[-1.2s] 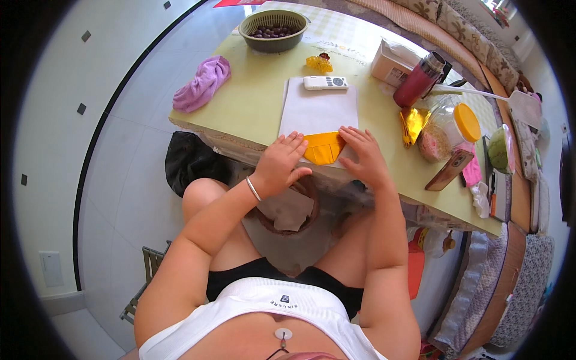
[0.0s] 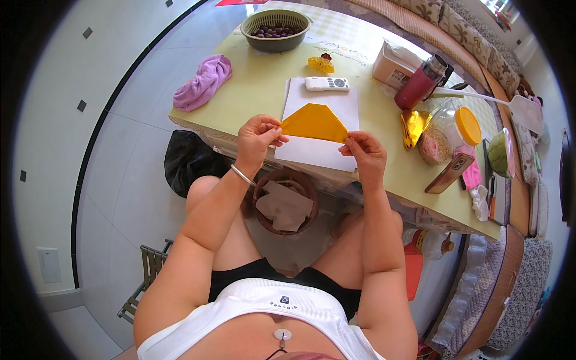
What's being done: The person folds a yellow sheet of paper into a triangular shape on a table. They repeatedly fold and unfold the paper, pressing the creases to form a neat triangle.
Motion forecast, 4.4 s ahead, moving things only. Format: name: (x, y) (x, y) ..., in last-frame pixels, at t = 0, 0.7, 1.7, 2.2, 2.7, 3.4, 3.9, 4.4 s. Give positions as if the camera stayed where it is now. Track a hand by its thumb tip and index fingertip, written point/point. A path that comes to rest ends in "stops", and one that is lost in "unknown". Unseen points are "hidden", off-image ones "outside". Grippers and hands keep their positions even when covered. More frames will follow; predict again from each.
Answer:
folded gold foil paper: (314, 123) (313, 128) (319, 131) (330, 112) (405, 118) (412, 124) stops
left hand: (278, 128)/(278, 124) (279, 126)/(280, 117) (284, 136)/(284, 135) (286, 124)/(285, 123) (378, 118)/(376, 118) (404, 129)/(395, 133) (317, 159)/(320, 144) (294, 147)/(296, 144)
right hand: (349, 139)/(349, 134) (346, 141)/(344, 136) (350, 139)/(348, 136) (382, 127)/(371, 128) (403, 143)/(389, 147) (411, 144)/(398, 143) (358, 135)/(358, 132) (340, 163)/(339, 143)

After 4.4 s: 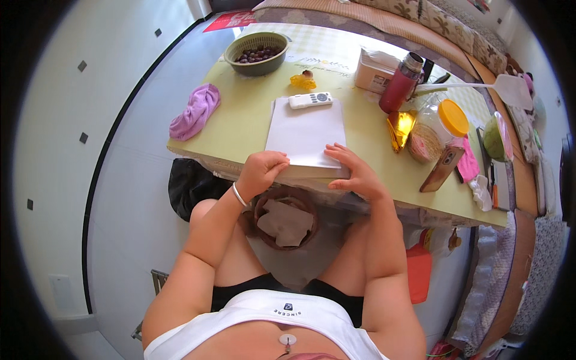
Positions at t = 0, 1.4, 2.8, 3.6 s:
left hand: (285, 165)/(287, 162) (280, 144)/(282, 130) (302, 186)/(310, 150) (273, 133)/(266, 122)
right hand: (330, 175)/(327, 155) (339, 140)/(340, 136) (303, 172)/(306, 147) (328, 152)/(332, 138)

